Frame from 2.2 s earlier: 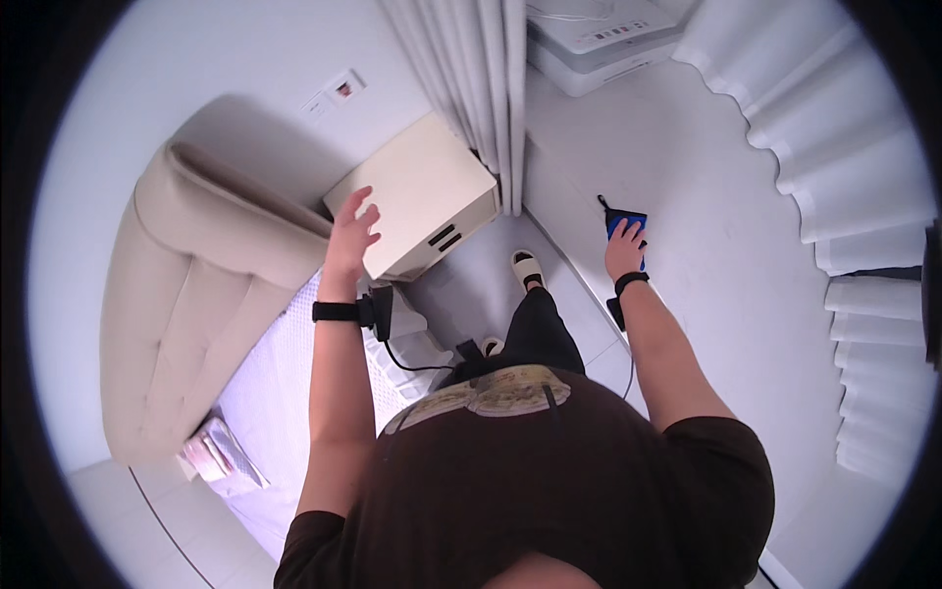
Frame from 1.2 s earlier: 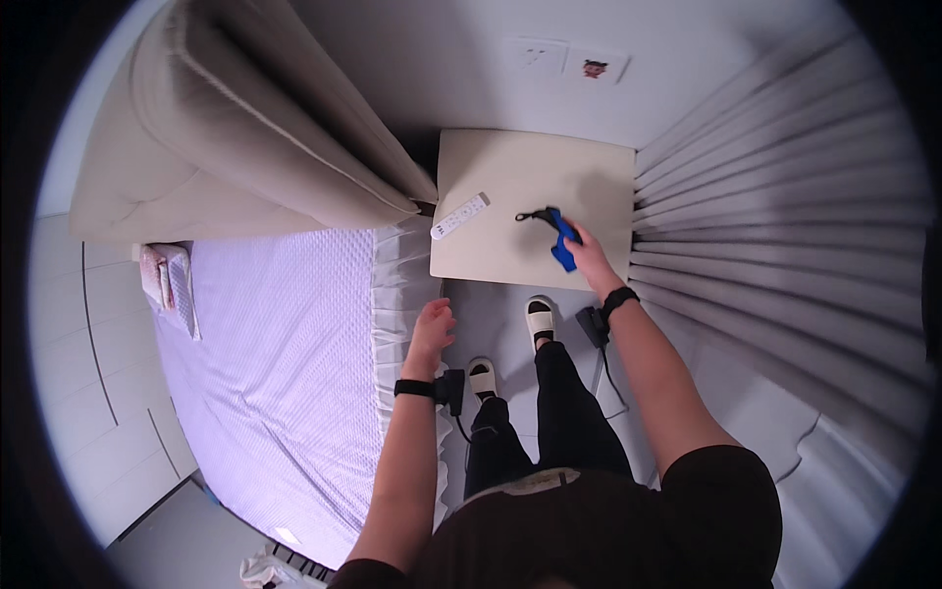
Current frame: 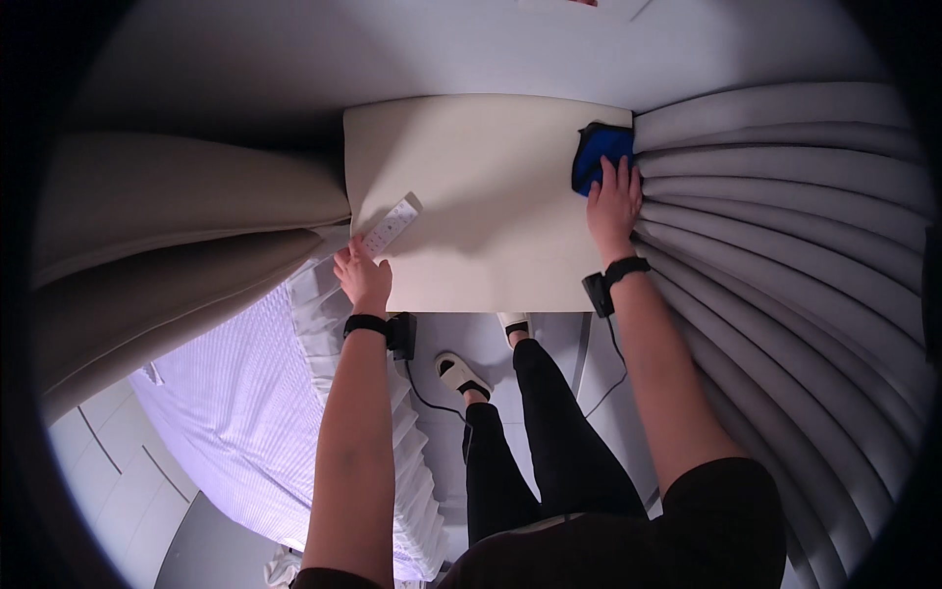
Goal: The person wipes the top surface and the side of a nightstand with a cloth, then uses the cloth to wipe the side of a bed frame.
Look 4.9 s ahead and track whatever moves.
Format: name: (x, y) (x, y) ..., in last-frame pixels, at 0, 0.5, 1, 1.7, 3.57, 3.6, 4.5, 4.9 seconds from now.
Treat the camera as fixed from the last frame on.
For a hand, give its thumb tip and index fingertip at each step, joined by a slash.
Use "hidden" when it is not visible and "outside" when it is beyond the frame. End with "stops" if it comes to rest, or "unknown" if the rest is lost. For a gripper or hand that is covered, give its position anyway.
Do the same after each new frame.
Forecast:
blue cloth with black trim: (601, 153) (383, 207) (552, 161) (432, 322) (439, 357) (439, 361) (471, 312) (453, 297)
white remote control: (390, 225) (348, 253) (383, 231) stops
left hand: (384, 262)/(359, 236) (365, 287)/(345, 284) (398, 264)/(370, 256) (407, 377)/(381, 366) (428, 382)/(404, 360) (430, 386)/(407, 363) (425, 324)/(414, 309) (425, 299)/(432, 283)
right hand: (596, 181)/(604, 157) (396, 242)/(386, 230) (564, 193)/(557, 178) (444, 328)/(432, 321) (447, 356)/(434, 344) (451, 358)/(439, 345) (481, 310)/(483, 294) (463, 287)/(473, 282)

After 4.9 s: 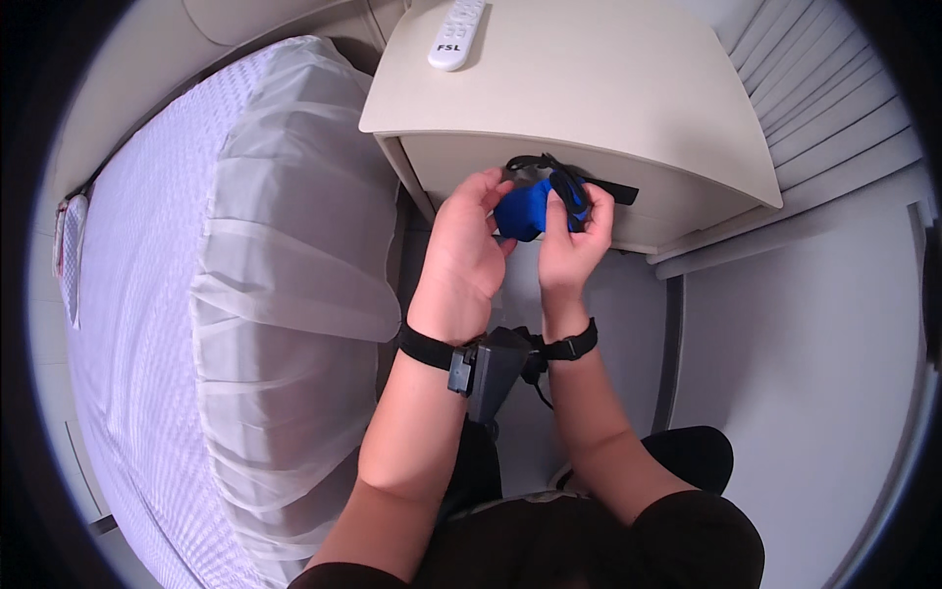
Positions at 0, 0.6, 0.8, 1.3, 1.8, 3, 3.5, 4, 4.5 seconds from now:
blue cloth with black trim: (537, 206) (493, 168) (428, 166) (607, 190) (402, 155) (488, 170) (504, 196) (661, 223) (526, 208)
left hand: (493, 173)/(503, 173) (366, 177)/(378, 185) (352, 184)/(364, 191) (364, 188)/(372, 203) (335, 177)/(354, 163) (447, 219)/(437, 222) (468, 299)/(457, 293) (499, 286)/(491, 277) (474, 285)/(465, 273)
right hand: (555, 192)/(574, 185) (479, 185)/(493, 149) (424, 190)/(410, 154) (622, 176)/(654, 174) (406, 186)/(391, 149) (489, 184)/(482, 162) (505, 207)/(508, 177) (678, 220)/(691, 215) (532, 210)/(561, 191)

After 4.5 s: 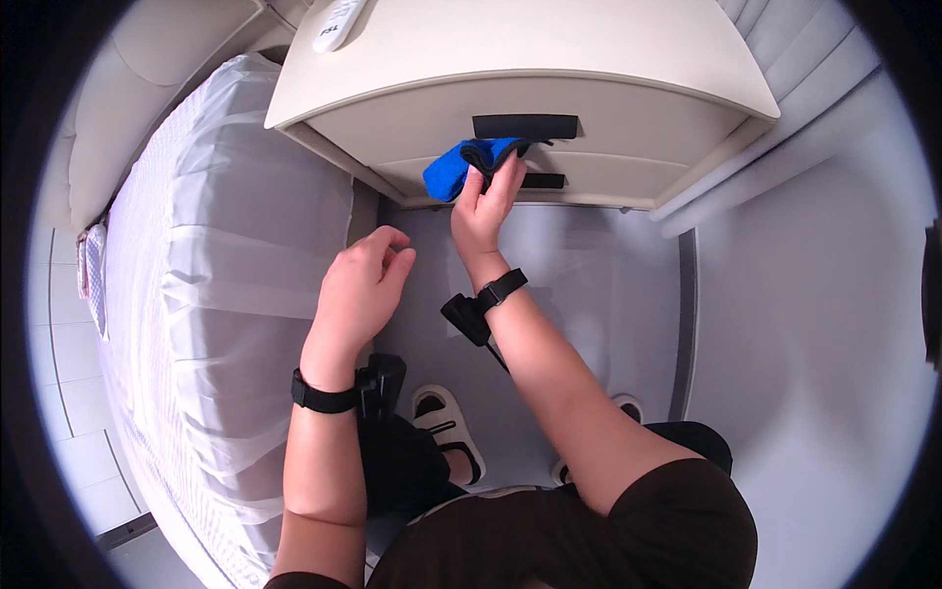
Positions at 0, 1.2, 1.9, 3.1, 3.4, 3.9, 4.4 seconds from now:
blue cloth with black trim: (468, 165) (527, 162) (449, 181) (611, 119) (538, 110) (674, 138) (687, 164)
left hand: (404, 254)/(399, 242) (437, 243)/(430, 234) (440, 243)/(431, 233) (434, 242)/(431, 228) (448, 240)/(442, 228) (468, 238)/(461, 224) (467, 240)/(460, 225)
right hand: (475, 166)/(506, 140) (523, 164)/(547, 136) (440, 204)/(454, 175) (581, 122)/(580, 98) (507, 126)/(511, 112) (647, 128)/(675, 119) (669, 162)/(692, 149)

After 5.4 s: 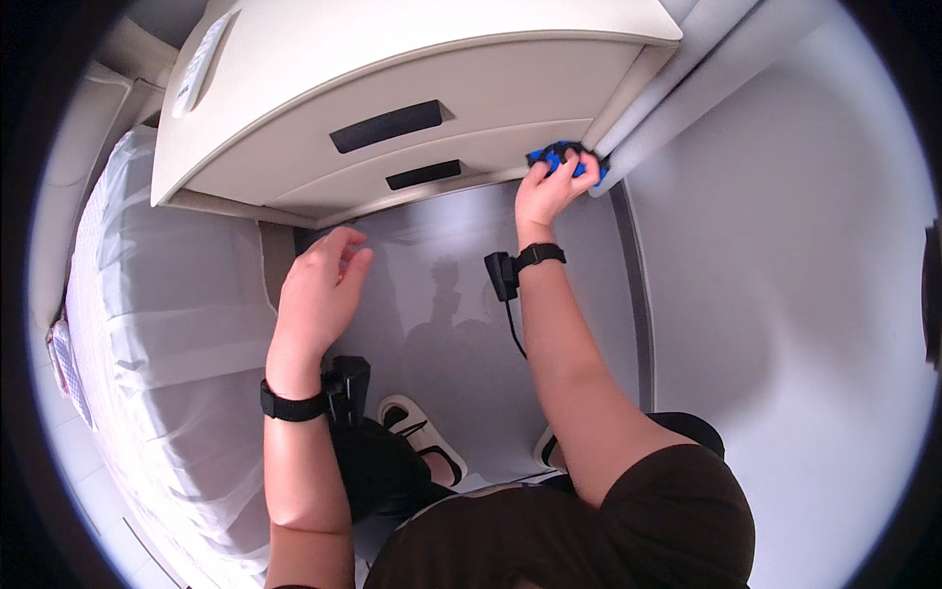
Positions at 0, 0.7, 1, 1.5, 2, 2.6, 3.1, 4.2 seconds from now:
blue cloth with black trim: (565, 161) (637, 83) (580, 148) (487, 147) (567, 156) (566, 168) (502, 178) (473, 191)
left hand: (363, 254)/(356, 238) (370, 255)/(362, 241) (374, 252)/(367, 236) (367, 254)/(360, 238) (358, 253)/(352, 236) (348, 244)/(344, 232) (325, 256)/(322, 244) (333, 257)/(329, 244)
right hand: (549, 165)/(567, 150) (626, 78)/(662, 70) (565, 146)/(594, 147) (479, 152)/(506, 136) (556, 156)/(580, 153) (558, 167)/(581, 165) (500, 174)/(520, 178) (471, 187)/(491, 188)

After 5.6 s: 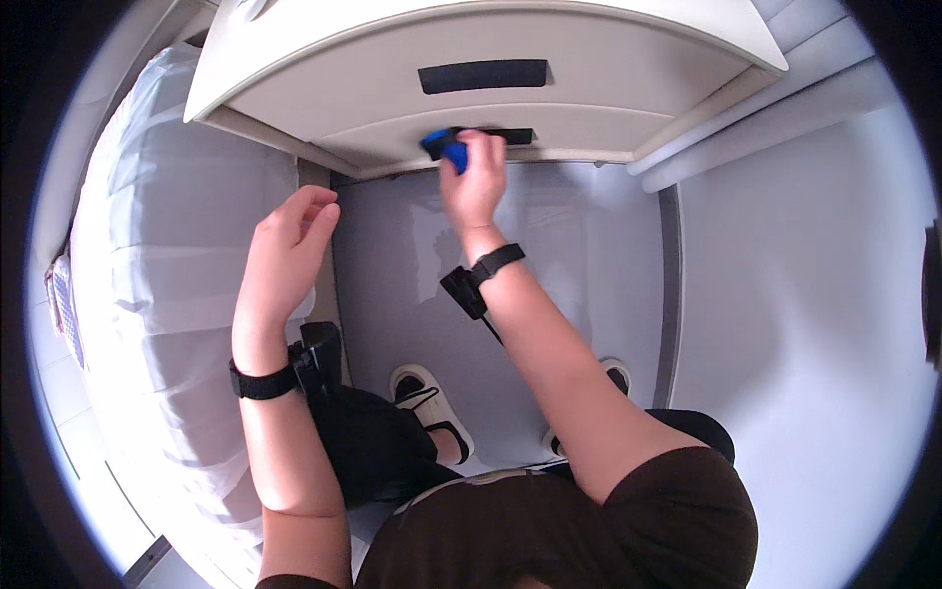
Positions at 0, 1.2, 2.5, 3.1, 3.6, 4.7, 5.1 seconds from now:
blue cloth with black trim: (447, 147) (317, 152) (421, 139) (512, 160) (506, 158) (402, 163) (361, 175)
left hand: (330, 206)/(330, 198) (243, 223)/(256, 242) (288, 214)/(295, 223) (317, 197)/(320, 207) (306, 205)/(311, 213) (286, 217)/(295, 222) (292, 217)/(302, 220)
right hand: (450, 157)/(463, 137) (335, 150)/(320, 145) (423, 155)/(402, 145) (512, 163)/(530, 150) (509, 151)/(527, 149) (399, 164)/(415, 156) (355, 176)/(371, 165)

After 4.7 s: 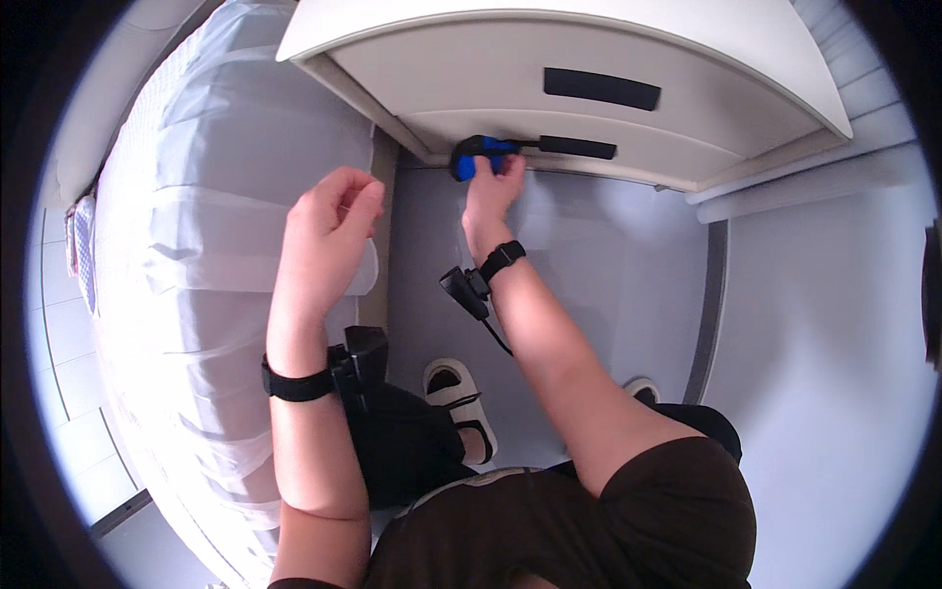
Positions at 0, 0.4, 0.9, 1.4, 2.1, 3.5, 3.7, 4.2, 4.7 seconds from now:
blue cloth with black trim: (480, 156) (432, 161) (567, 167) (681, 193) (660, 196) (474, 181) (460, 173) (478, 169) (467, 199)
left hand: (380, 185)/(384, 193) (387, 186)/(393, 192) (416, 183)/(413, 187) (475, 179)/(469, 181) (498, 175)/(490, 175) (375, 191)/(379, 194) (366, 193)/(373, 195) (379, 184)/(383, 186) (378, 174)/(380, 179)
right hand: (477, 156)/(494, 151) (427, 161)/(442, 152) (563, 168)/(581, 170) (680, 193)/(695, 195) (657, 183)/(669, 178) (474, 178)/(476, 176) (468, 163)/(459, 155) (473, 160)/(473, 149) (487, 192)/(473, 184)

